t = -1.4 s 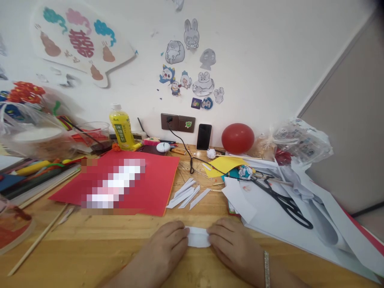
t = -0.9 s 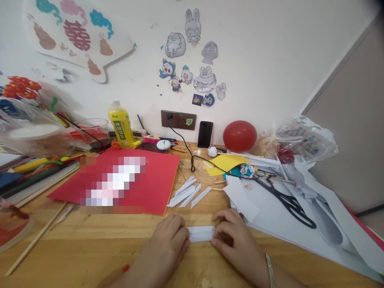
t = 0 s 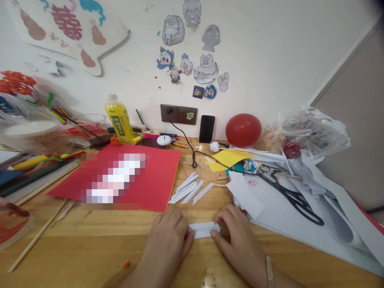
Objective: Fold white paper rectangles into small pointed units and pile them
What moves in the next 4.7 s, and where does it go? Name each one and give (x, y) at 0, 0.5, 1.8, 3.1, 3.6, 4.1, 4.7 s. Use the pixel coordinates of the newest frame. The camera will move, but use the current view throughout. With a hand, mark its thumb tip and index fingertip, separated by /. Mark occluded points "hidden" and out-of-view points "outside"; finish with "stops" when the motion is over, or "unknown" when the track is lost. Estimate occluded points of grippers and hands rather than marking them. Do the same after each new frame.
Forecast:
white folded paper strip: (203, 230) (204, 230) (204, 236) (207, 234) (204, 233) (204, 236) (201, 239)
left hand: (185, 228)/(185, 236) (184, 228)/(185, 236) (191, 232)/(191, 250) (192, 236)/(202, 231) (184, 254)/(191, 228) (183, 234)/(189, 238) (188, 239)/(192, 248)
right hand: (216, 229)/(215, 230) (223, 233)/(213, 241) (216, 235)/(212, 243) (213, 228)/(219, 235) (220, 225)/(223, 232) (217, 237)/(217, 240) (212, 235)/(213, 242)

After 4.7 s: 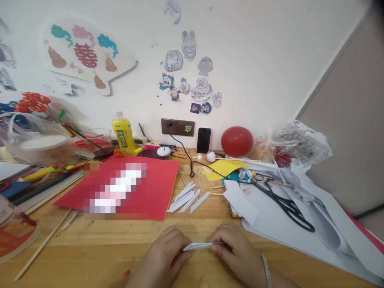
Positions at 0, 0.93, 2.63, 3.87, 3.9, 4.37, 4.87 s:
white folded paper strip: (198, 246) (198, 254) (204, 261) (203, 251) (203, 249) (200, 249) (181, 201)
left hand: (186, 247)/(189, 256) (186, 255)/(185, 269) (192, 267)/(190, 283) unknown
right hand: (209, 243)/(210, 250) (208, 248)/(210, 258) (208, 253)/(209, 262) (215, 242)/(219, 254) (217, 240)/(222, 252) (217, 244)/(218, 257) (226, 215)/(226, 229)

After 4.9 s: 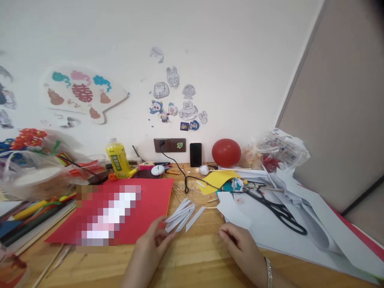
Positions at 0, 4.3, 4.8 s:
white paper rectangle: (233, 212) (196, 264) (197, 266)
right hand: (220, 229)/(222, 244) (207, 268)/(202, 262) (204, 276)/(205, 267)

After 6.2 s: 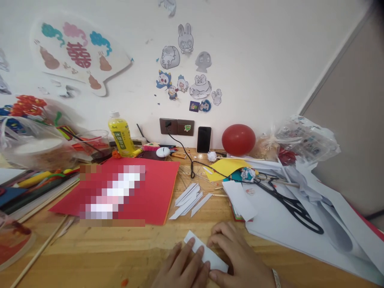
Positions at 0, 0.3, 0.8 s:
right hand: (210, 275)/(209, 252) (214, 272)/(210, 254) (216, 268)/(209, 253)

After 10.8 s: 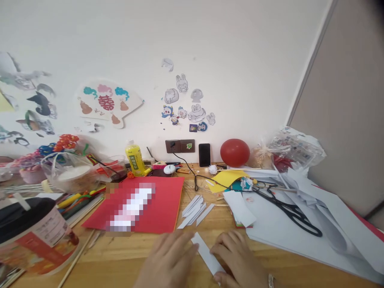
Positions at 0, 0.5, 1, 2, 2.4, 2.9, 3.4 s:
white paper rectangle: (208, 255) (218, 264) (210, 259) stops
left hand: (179, 262)/(192, 254) (210, 255)/(214, 261) (206, 268)/(205, 280) outside outside outside outside/(226, 283)
right hand: (210, 276)/(211, 259) (229, 252)/(219, 258) (222, 264)/(219, 273) (221, 273)/(224, 274) (220, 272)/(224, 273) (221, 256)/(220, 261) (220, 266)/(217, 256)

